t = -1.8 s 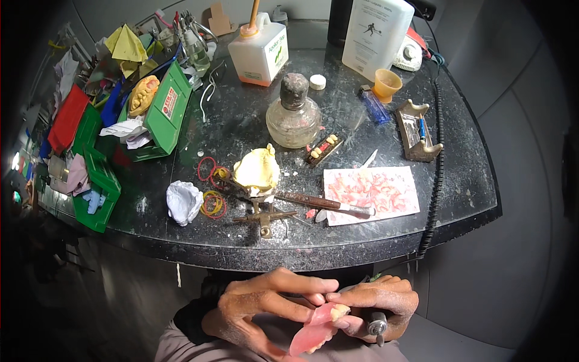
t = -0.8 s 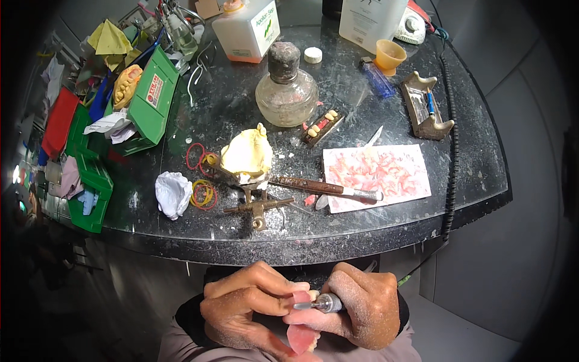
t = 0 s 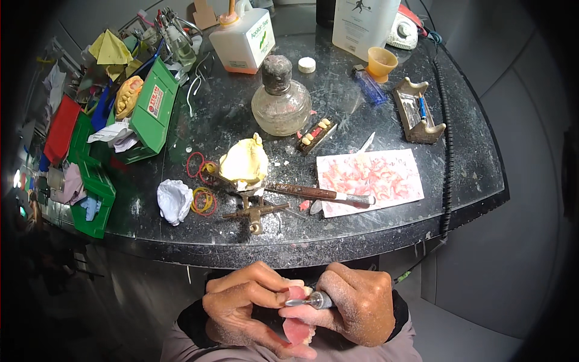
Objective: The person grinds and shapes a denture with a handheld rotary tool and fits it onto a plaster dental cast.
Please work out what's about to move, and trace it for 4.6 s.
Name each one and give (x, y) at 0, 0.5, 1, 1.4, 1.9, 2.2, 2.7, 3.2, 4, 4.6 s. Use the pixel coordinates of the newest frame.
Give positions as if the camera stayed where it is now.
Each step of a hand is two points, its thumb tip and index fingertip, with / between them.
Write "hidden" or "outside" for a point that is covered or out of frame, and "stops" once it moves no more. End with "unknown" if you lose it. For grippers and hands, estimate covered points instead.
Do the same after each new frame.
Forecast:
pink denture with white teeth: (298, 324) (303, 325) (305, 325) (308, 325) (318, 308) (312, 297) (313, 289) (305, 285) stops
handheld rotary tool: (319, 300) (319, 301) (324, 301) (326, 302) (353, 316) (338, 315) (341, 310) stops
left hand: (314, 351)/(279, 309) (318, 338)/(294, 302) (318, 342)/(297, 302) (321, 345)/(300, 302) (323, 333)/(309, 309) (307, 309)/(303, 315) (312, 309)/(311, 309) (308, 304)/(311, 308) (309, 293)/(317, 304) (309, 297)/(316, 302)
right hand: (286, 317)/(328, 299) (289, 317)/(332, 300) (297, 317)/(337, 300) (299, 318)/(341, 301) (310, 333)/(355, 311) (295, 333)/(342, 307) (304, 321)/(349, 302) (303, 322)/(348, 305) (309, 318)/(349, 304) (313, 318)/(345, 303)

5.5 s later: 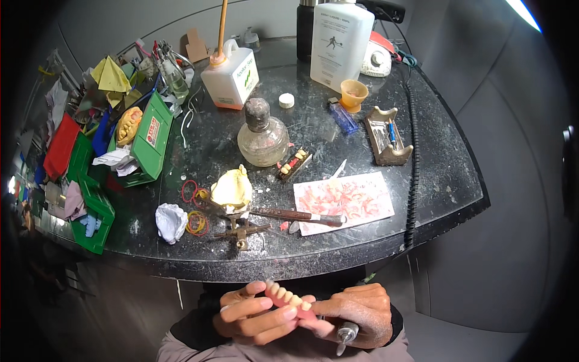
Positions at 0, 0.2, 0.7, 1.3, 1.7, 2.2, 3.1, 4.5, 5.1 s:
pink denture with white teeth: (289, 301) (292, 317) (283, 318) (278, 314) (275, 312) (275, 310) (273, 319) (278, 314) (263, 316)
handheld rotary tool: (346, 334) (358, 335) (333, 313) (323, 315) (320, 315) (316, 316) (318, 319) (358, 331) (322, 332)
left hand: (314, 308)/(297, 314) (286, 344)/(256, 279) (285, 331)/(276, 314) (276, 315)/(273, 316) (280, 309)/(272, 314) (281, 309)/(269, 311) (288, 315)/(263, 319) (283, 334)/(258, 308) (251, 335)/(257, 299)
right hand: (300, 325)/(308, 310) (306, 322)/(314, 310) (293, 334)/(334, 310) (288, 329)/(329, 310) (285, 327)/(328, 311) (279, 329)/(322, 311) (281, 339)/(322, 314) (306, 332)/(305, 323) (287, 328)/(319, 314)

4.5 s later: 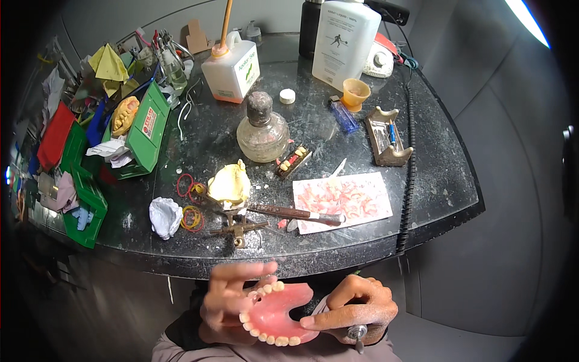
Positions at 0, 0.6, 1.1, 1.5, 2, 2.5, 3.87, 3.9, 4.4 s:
pink denture with white teeth: (276, 314) (262, 316) (261, 312) (258, 308) (256, 308) (260, 308) (280, 326) (280, 328) (314, 316)
handheld rotary tool: (357, 331) (320, 332) (304, 337) (305, 327) (304, 325) (308, 323) (342, 333) (342, 335) (364, 318)
left hand: (280, 334)/(256, 308) (250, 337)/(255, 299) (256, 329)/(252, 294) (261, 328)/(254, 293) (271, 325)/(254, 292) (276, 324)/(260, 292) (279, 355)/(286, 271) (284, 355)/(293, 278) (241, 237)/(194, 176)
right hand: (304, 332)/(304, 324) (285, 328)/(317, 315) (294, 324)/(312, 315) (284, 326)/(314, 311) (287, 319)/(319, 309) (293, 318)/(322, 310) (288, 328)/(298, 304) (289, 329)/(298, 306) (319, 312)/(331, 289)

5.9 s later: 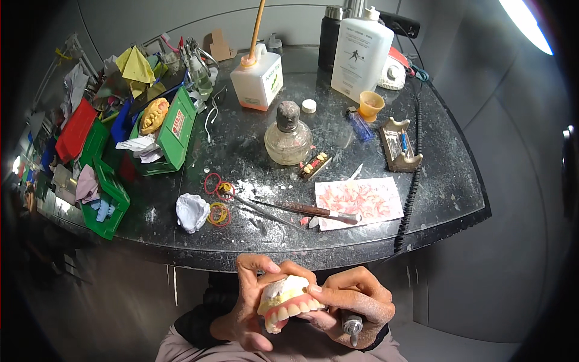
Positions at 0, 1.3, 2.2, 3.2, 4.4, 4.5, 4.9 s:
pink denture with white teeth: (291, 310) (292, 312) (289, 325) (279, 327) (281, 319) (280, 319) (282, 312)
handheld rotary tool: (352, 323) (349, 304) (350, 311) (344, 319) (344, 315) stops
yellow plaster dental cast on metal articulator: (285, 291) (292, 295) (290, 304) (282, 305) (282, 298) (279, 298) (282, 293)
left hand: (277, 349)/(271, 262) (272, 318)/(283, 256) (269, 341)/(275, 263) (251, 345)/(274, 264) (265, 321)/(274, 255) (268, 322)/(263, 256) (264, 312)/(277, 250)
right hand: (301, 315)/(311, 291) (311, 333)/(302, 277) (317, 353)/(298, 290) (304, 353)/(298, 292) (303, 349)/(307, 296) (303, 345)/(297, 288) (302, 342)/(299, 281)

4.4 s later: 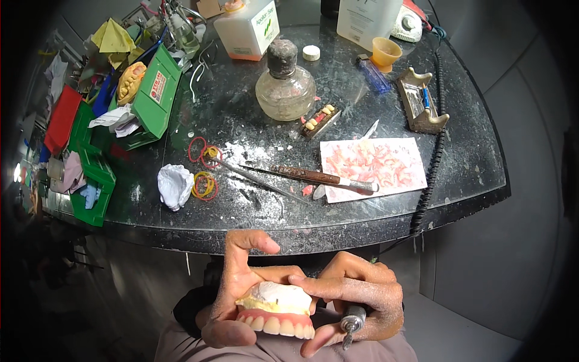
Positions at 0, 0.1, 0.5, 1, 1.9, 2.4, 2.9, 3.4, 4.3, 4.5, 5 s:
pink denture with white teeth: (275, 323) (274, 322) (276, 315) (296, 291) (302, 294) (290, 293) (285, 288) (296, 294) (330, 319) (328, 315) (327, 314)
handheld rotary tool: (353, 319) (351, 317) (353, 316) (368, 312) (371, 317) (355, 340) (370, 321) (392, 310) (386, 266) stops
yellow plaster dental cast on metal articulator: (276, 298) (273, 297) (277, 291) (268, 242) (236, 152) stops
left hand: (252, 333)/(268, 236) (256, 332)/(253, 240) (249, 323)/(271, 230) (236, 226)/(248, 187) (286, 350)/(260, 327) (286, 320)/(280, 289) (283, 326)/(273, 294) (295, 333)/(284, 308) (311, 329)/(305, 332) (290, 339)/(294, 329) (296, 335)/(292, 323)
right hand: (302, 355)/(308, 295) (302, 350)/(297, 281) (301, 348)/(299, 274) (304, 298)/(325, 267) (307, 315)/(345, 285) (290, 309)/(336, 310) outside/(368, 282) (355, 317)/(374, 287) (324, 310)/(342, 295) (333, 312)/(346, 297) (335, 319)/(346, 300)

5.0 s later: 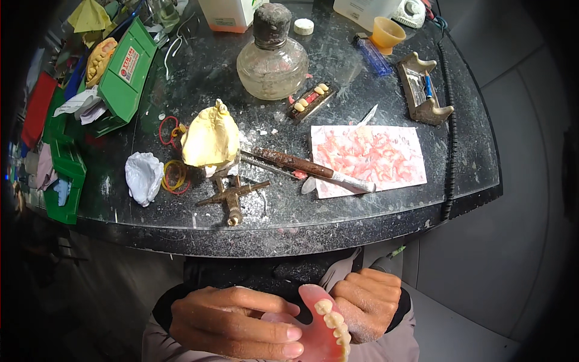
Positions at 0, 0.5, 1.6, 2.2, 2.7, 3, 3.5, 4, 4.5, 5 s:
left hand: (289, 354)/(283, 341) (290, 355)/(280, 342) (304, 334)/(274, 339) (308, 344)/(271, 335) (274, 334)/(252, 333) (292, 353)/(269, 344) (291, 337)/(294, 340) (298, 353)/(282, 343) (294, 354)/(278, 346) (287, 344)/(295, 342)
right hand: (327, 325)/(339, 307) (332, 322)/(343, 307) (336, 327)/(342, 309) (324, 323)/(344, 309) (318, 324)/(341, 309) (311, 321)/(339, 307) (316, 322)/(342, 307) (324, 322)/(343, 309) (327, 321)/(341, 308) (312, 316)/(343, 306)

